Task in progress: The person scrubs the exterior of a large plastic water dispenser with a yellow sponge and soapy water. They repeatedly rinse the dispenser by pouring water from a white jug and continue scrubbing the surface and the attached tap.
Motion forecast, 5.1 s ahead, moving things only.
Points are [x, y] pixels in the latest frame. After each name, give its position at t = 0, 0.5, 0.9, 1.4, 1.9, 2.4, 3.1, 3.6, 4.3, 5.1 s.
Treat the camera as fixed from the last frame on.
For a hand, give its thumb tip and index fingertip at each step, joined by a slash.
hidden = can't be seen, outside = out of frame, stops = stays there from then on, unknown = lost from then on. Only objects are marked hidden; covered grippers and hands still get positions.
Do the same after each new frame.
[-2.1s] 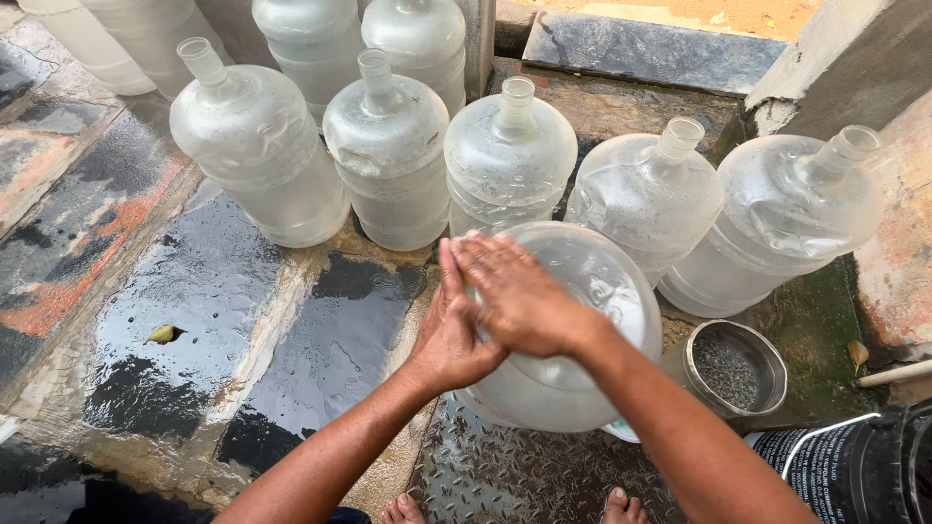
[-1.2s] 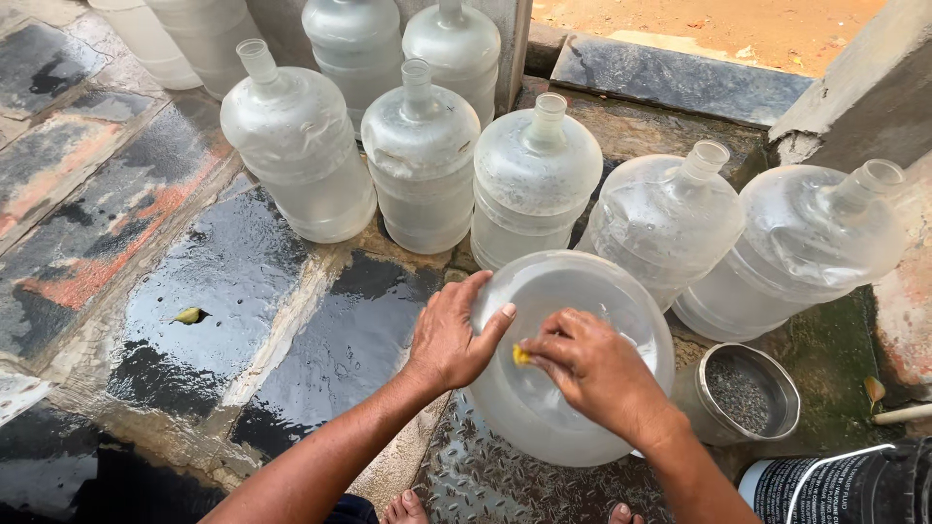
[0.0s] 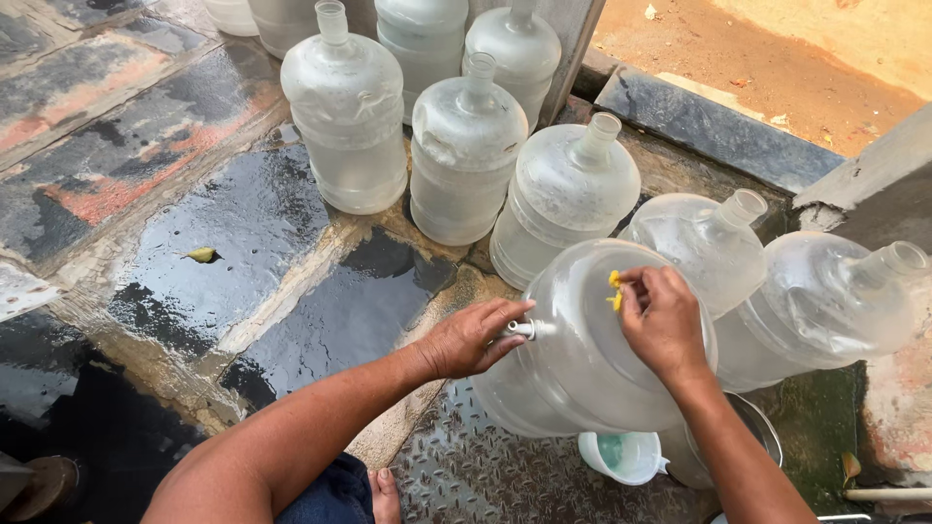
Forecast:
clear plastic water dispenser bottle with tap: [590, 344] [598, 339] [601, 345] [588, 343] [554, 339] [572, 331] [577, 327] [548, 315] [533, 302] [551, 310]
small yellow sponge: [616, 290] [603, 312] [595, 320] [601, 304] hidden hidden [761, 323] outside outside outside
white plastic jug: [622, 453] [622, 453] [622, 453] [622, 453] [614, 451] [618, 464] [813, 285] outside outside [808, 474]
left hand: [520, 343]/[532, 302] [534, 339]/[534, 317] [529, 336]/[529, 321] [510, 327]/[509, 313] [456, 317]/[457, 304] [539, 337]/[555, 279] [619, 331]/[612, 270] [580, 328]/[586, 277] [544, 313]/[559, 263] [570, 314]/[575, 264]
right hand: [613, 298]/[613, 289] [622, 309]/[616, 299] [615, 322]/[614, 314] [612, 315]/[606, 291] [642, 450]/[660, 483] [638, 458]/[645, 466] [767, 292]/[795, 236] outside outside outside/[874, 509]

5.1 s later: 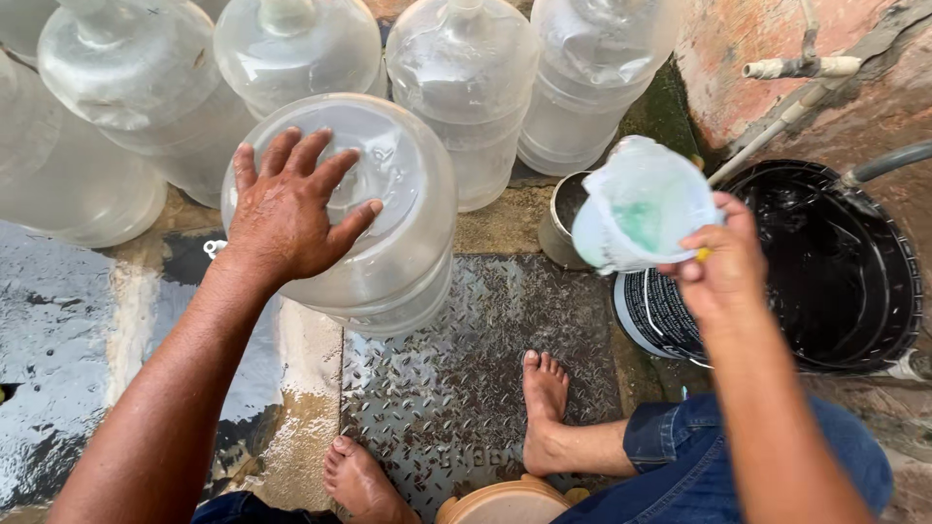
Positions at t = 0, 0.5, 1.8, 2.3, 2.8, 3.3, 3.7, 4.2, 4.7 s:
clear plastic water dispenser bottle with tap: [357, 215] [354, 219] [397, 233] [390, 324] [374, 289] [384, 278] [379, 276] [418, 277] [333, 304]
small yellow sponge: [702, 255] [574, 307] hidden [423, 309] [453, 277] [482, 246] [505, 222] [427, 258] [329, 305]
white plastic jug: [645, 208] [534, 289] [531, 297] stops
left hand: [373, 209]/[351, 153] [382, 225]/[359, 168] [340, 188]/[258, 141] [380, 422]/[385, 334] [272, 319]/[252, 272] [304, 282]/[257, 246] [391, 234]/[369, 206] [461, 262]/[440, 222] [189, 328]/[155, 335]
right hand: [690, 240]/[706, 199] [560, 292]/[585, 283] [477, 190]/[426, 200] [453, 276]/[391, 288] [441, 234]/[426, 214] [519, 267]/[527, 258] [492, 210]/[482, 203] [499, 216]/[488, 200] [345, 326]/[350, 261]

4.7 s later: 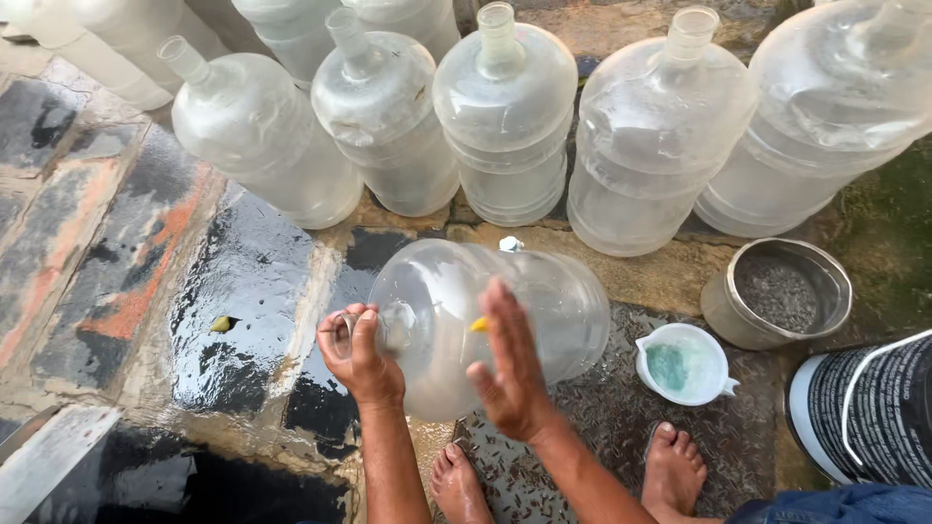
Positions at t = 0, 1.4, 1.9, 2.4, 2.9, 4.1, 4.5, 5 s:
clear plastic water dispenser bottle with tap: [481, 323] [466, 321] [465, 343] [469, 344] [484, 349] [543, 317] [534, 309] [544, 314]
small yellow sponge: [479, 325] [498, 288] [528, 296] [545, 297] [544, 308] hidden [566, 280] [621, 254]
left hand: [364, 315]/[339, 313] [335, 328]/[311, 335] [343, 342]/[299, 336] [352, 337]/[318, 333] [356, 339]/[329, 328] [567, 314]/[533, 260] [567, 293]/[525, 252] [585, 296]/[545, 249]
right hand: [489, 348]/[505, 288] [504, 330]/[520, 279] [513, 318]/[527, 286] [530, 312]/[549, 282] [525, 341]/[544, 302] [645, 337]/[646, 340] [552, 341]/[575, 289] [581, 296]/[626, 252]

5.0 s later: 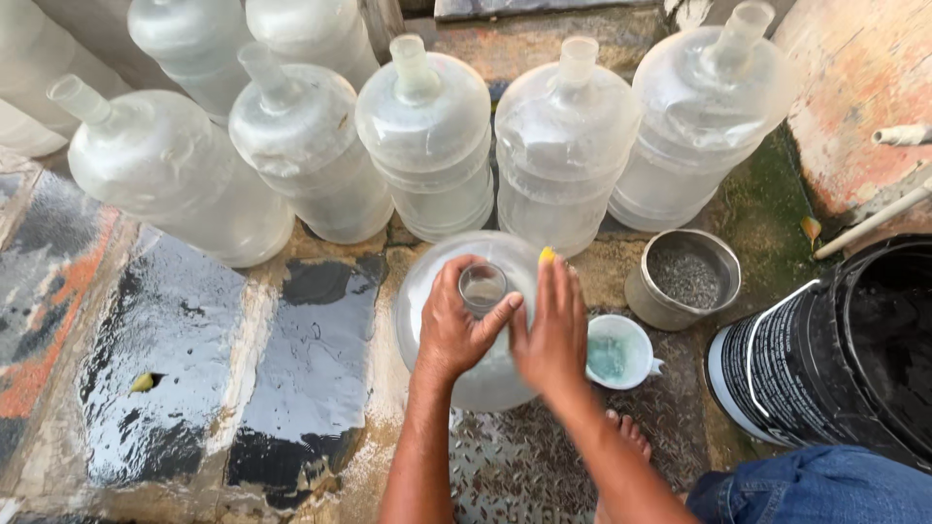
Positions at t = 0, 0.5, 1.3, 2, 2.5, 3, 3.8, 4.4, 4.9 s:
clear plastic water dispenser bottle with tap: [485, 320] [483, 326] [477, 308] [491, 310] [504, 311] [439, 339] [435, 343] [425, 345] [420, 342]
small yellow sponge: [548, 256] [505, 268] [529, 302] [542, 321] [558, 313] [456, 317] [490, 309] [591, 346] [415, 339]
left hand: [519, 297]/[478, 259] [518, 292]/[476, 265] [502, 275]/[467, 239] [521, 280]/[483, 249] [540, 252]/[498, 238] [368, 317]/[339, 301] [347, 325]/[318, 322] [316, 331]/[288, 338] [299, 334]/[275, 337]
right hand: [517, 300]/[551, 254] [505, 318]/[519, 269] [518, 330]/[524, 290] [512, 365]/[519, 319] [539, 338]/[557, 291] [452, 356]/[453, 304] [491, 341]/[500, 296] [594, 335]/[598, 340] [440, 364]/[426, 312]

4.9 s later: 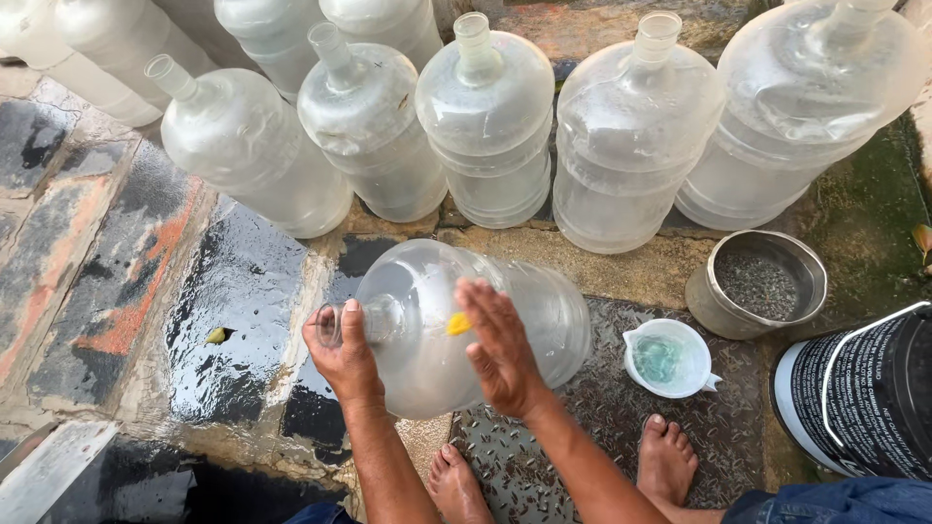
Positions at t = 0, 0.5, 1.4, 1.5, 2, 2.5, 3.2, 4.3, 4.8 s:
clear plastic water dispenser bottle with tap: [463, 326] [459, 339] [488, 318] [482, 311] [490, 306] [504, 318] [447, 358] [428, 354] [434, 356]
small yellow sponge: [459, 323] [443, 323] [573, 274] [538, 270] [544, 227] [589, 262] [459, 289] hidden [415, 312]
left hand: [350, 307]/[329, 307] [337, 319]/[310, 322] [499, 294]/[464, 263] [499, 280]/[461, 253] [511, 274]/[473, 246] [509, 333]/[497, 284] [339, 351]/[309, 335] [296, 351]/[265, 354] [294, 356]/[266, 357]
right hand: [482, 350]/[472, 297] [451, 354]/[443, 307] [587, 282]/[574, 276] [521, 302]/[539, 269] [548, 241]/[549, 227] [587, 281]/[581, 258] [475, 325]/[472, 288] [638, 355]/[647, 355] [424, 373]/[432, 317]

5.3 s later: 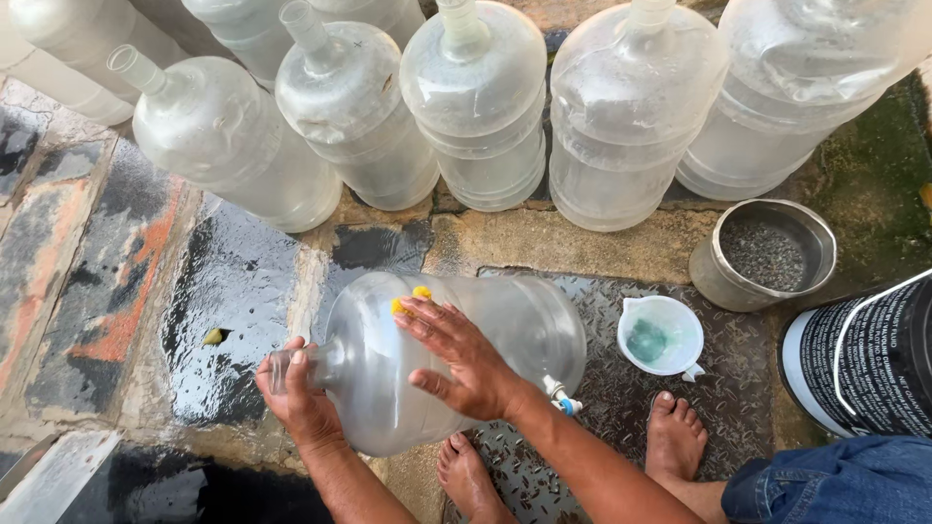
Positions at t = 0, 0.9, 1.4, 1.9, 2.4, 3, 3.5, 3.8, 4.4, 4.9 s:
clear plastic water dispenser bottle with tap: [444, 357] [539, 283] [466, 301] [456, 313] [449, 332] [468, 312] [488, 297] [493, 304] [472, 312] [463, 331]
small yellow sponge: [409, 300] [520, 282] [576, 274] [534, 230] [542, 270] [631, 319] [542, 327] [514, 318] [465, 301] [428, 289]
left hand: [302, 352]/[276, 349] [620, 279]/[601, 230] [367, 310]/[339, 314] [366, 377]/[327, 348] [320, 346]/[299, 340] [484, 287]/[434, 268] [521, 265]/[466, 242] [527, 264]/[478, 243] [382, 313]/[348, 296] [337, 367]/[311, 349]
right hand: [436, 359]/[424, 311] [588, 314]/[599, 291] [549, 275]/[575, 236] [522, 241]/[520, 212] [544, 286]/[528, 266] [632, 292]/[619, 290] [516, 350]/[531, 299] [534, 301]/[567, 255] [527, 312]/[526, 262] [430, 327]/[430, 274]

